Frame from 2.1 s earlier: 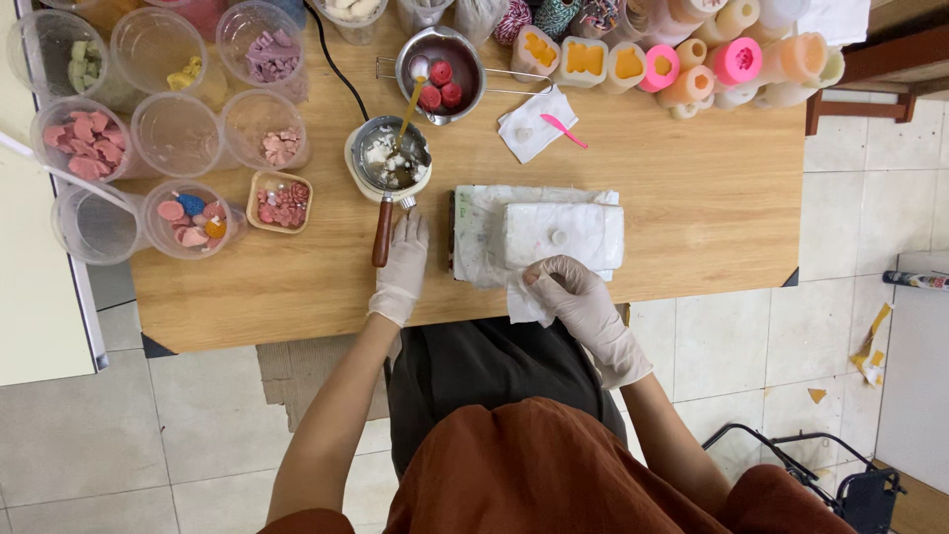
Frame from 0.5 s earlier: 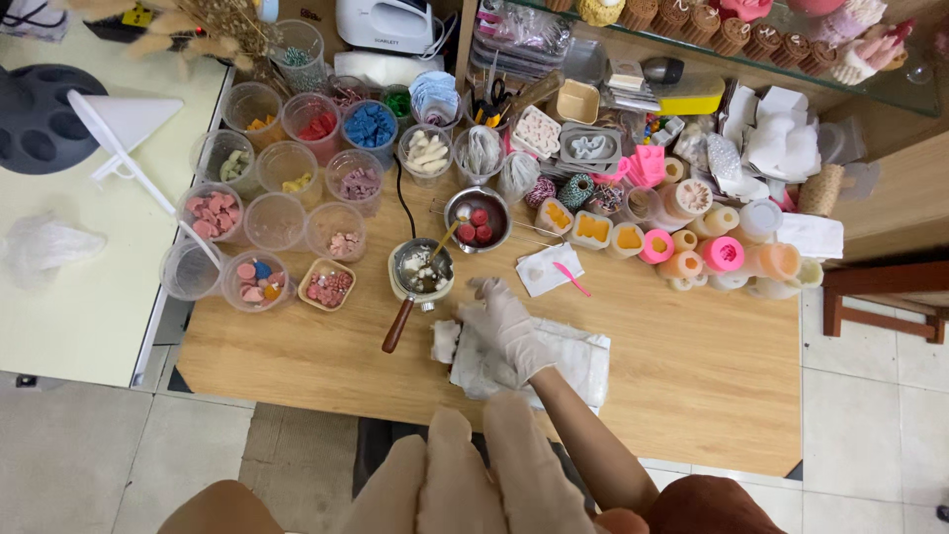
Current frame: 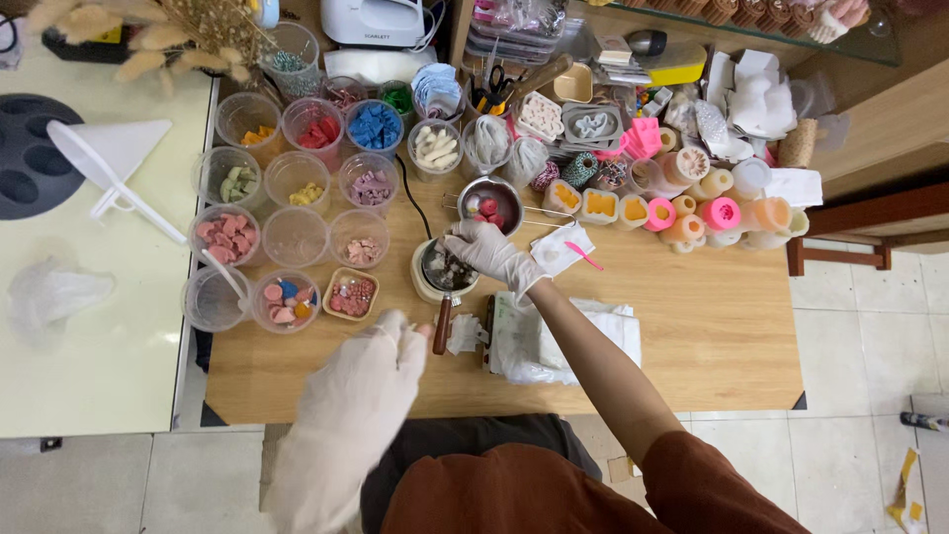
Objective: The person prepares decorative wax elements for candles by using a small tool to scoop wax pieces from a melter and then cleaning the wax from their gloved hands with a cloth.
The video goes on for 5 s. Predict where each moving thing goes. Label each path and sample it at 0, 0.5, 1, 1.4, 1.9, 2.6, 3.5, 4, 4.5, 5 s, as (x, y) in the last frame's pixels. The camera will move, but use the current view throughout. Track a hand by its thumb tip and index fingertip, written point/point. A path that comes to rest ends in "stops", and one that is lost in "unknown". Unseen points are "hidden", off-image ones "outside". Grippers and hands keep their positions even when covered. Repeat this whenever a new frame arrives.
gold stirring spoon: (445, 249) (478, 246) (476, 237) (487, 245) (479, 252) (479, 243) (473, 243) (461, 242) (467, 240) (482, 240)
small steel melting pan with wooden handle: (448, 266) (461, 255) stops
left hand: (425, 340)/(400, 346) (459, 308)/(464, 310) (470, 308)/(480, 313) (473, 305)/(480, 311) (475, 303)/(479, 307) (475, 301)/(480, 303) (452, 294)/(458, 306) (447, 298)/(448, 318) (446, 303)/(449, 307) (446, 302)/(451, 303)
right hand: (449, 240)/(447, 238) (482, 236)/(479, 232) (502, 225)/(493, 219) (504, 238)/(501, 233) (491, 235)/(491, 231) (495, 231)/(491, 230) (488, 230)/(486, 223) (477, 234)/(473, 230) (480, 237)/(478, 231) (493, 232)/(492, 224)

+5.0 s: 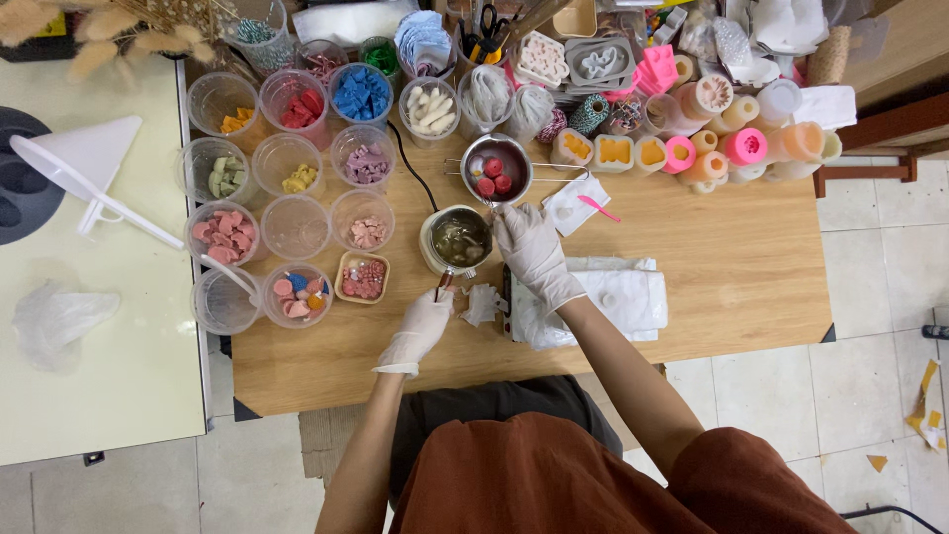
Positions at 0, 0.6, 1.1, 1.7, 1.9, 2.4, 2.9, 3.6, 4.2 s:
gold stirring spoon: (482, 228) (464, 228) (463, 222) (465, 232) (477, 217) (469, 234) (482, 223) (479, 228) (468, 241)
right hand: (494, 222)/(492, 214) (474, 208)/(474, 201) (476, 215)/(473, 209) (486, 220)/(482, 213) (489, 215)/(487, 204) (485, 222)/(480, 220) (509, 214)/(501, 214) (509, 219)/(496, 220) (493, 236)/(486, 234)

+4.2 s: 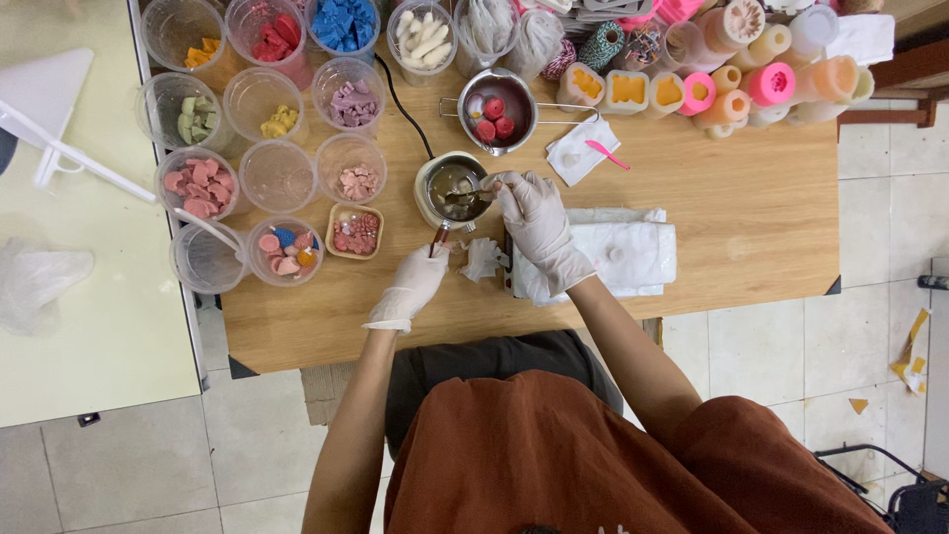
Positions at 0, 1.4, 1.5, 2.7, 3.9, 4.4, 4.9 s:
gold stirring spoon: (470, 194) (473, 190) (475, 185) (482, 178) (474, 187) (476, 191) (484, 177)
right hand: (498, 190)/(490, 187) (512, 170)/(500, 177) (513, 167)/(499, 174) (501, 176)/(495, 169) (497, 196)/(494, 189) (491, 196)/(487, 189) (501, 165)/(494, 164)

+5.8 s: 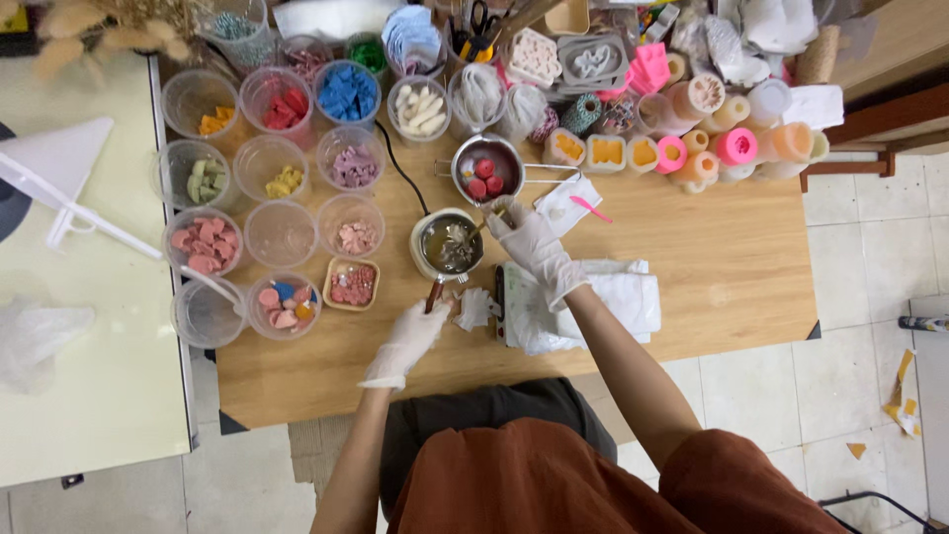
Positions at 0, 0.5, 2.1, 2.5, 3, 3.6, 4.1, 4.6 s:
black tweezers: hidden hidden hidden hidden hidden (487, 129) (497, 308) (515, 209)
left hand: (448, 303)/(444, 321) (404, 341)/(375, 329) unknown
right hand: (488, 217)/(487, 210) (566, 162)/(563, 155) (472, 43)/(473, 36) (453, 42)/(462, 53) (464, 57)/(470, 56) (510, 115)/(521, 119) (484, 321)/(485, 300) (489, 220)/(506, 207)

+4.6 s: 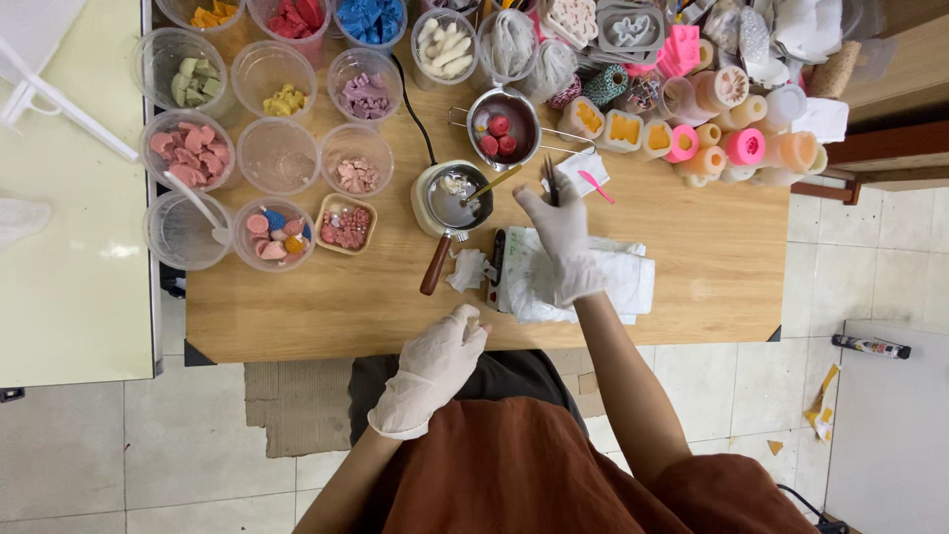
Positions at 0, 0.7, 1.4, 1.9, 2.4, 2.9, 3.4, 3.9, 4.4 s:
gold stirring spoon: (491, 184) (494, 202) (480, 187) (480, 188) (485, 198) (492, 197) (502, 199) stops
black tweezers: (550, 182) (529, 189) (530, 186) (520, 203) (513, 210) (518, 203) (536, 201) (519, 209) (541, 226)
left hand: (486, 328)/(474, 318) (437, 318)/(427, 311) (434, 313)/(423, 308) (435, 313)/(425, 308) (429, 315)/(416, 310) (431, 319)/(417, 312) (430, 321)/(416, 315) (425, 282)/(433, 283) (463, 251)/(469, 248)
right hand: (522, 190)/(539, 179) (517, 192)/(505, 191) (515, 187)/(502, 183) (508, 198)/(498, 191) (507, 207)/(500, 196) (514, 206)/(508, 192) (528, 213)/(550, 188) (523, 220)/(528, 204) (542, 235)/(550, 219)

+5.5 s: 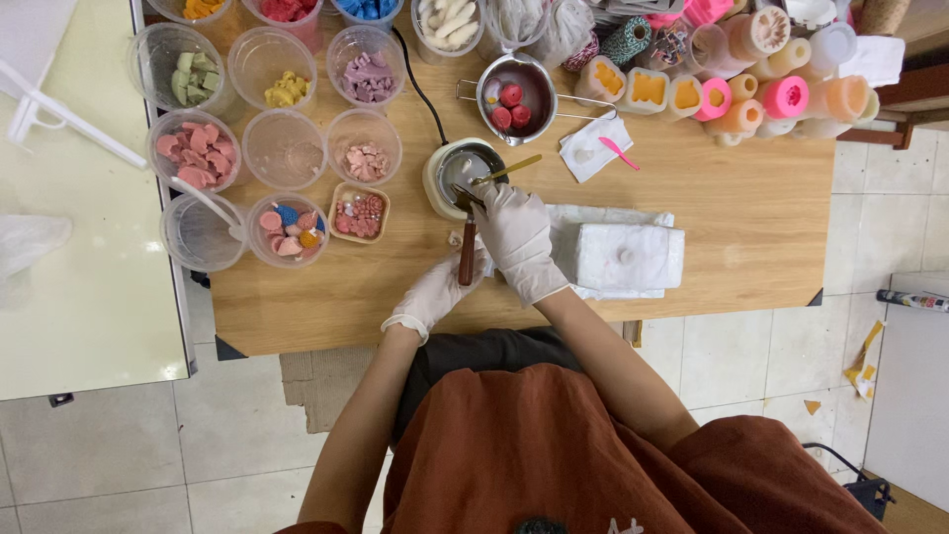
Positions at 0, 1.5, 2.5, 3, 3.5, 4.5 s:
black tweezers: (469, 197) (501, 171) (485, 171) (478, 165) (471, 159) (471, 177)
right hand: (475, 205)/(485, 195) (495, 174)/(503, 166) (487, 182)/(492, 168) (484, 179)/(484, 160) (487, 169)/(479, 161) (482, 190)/(475, 173)

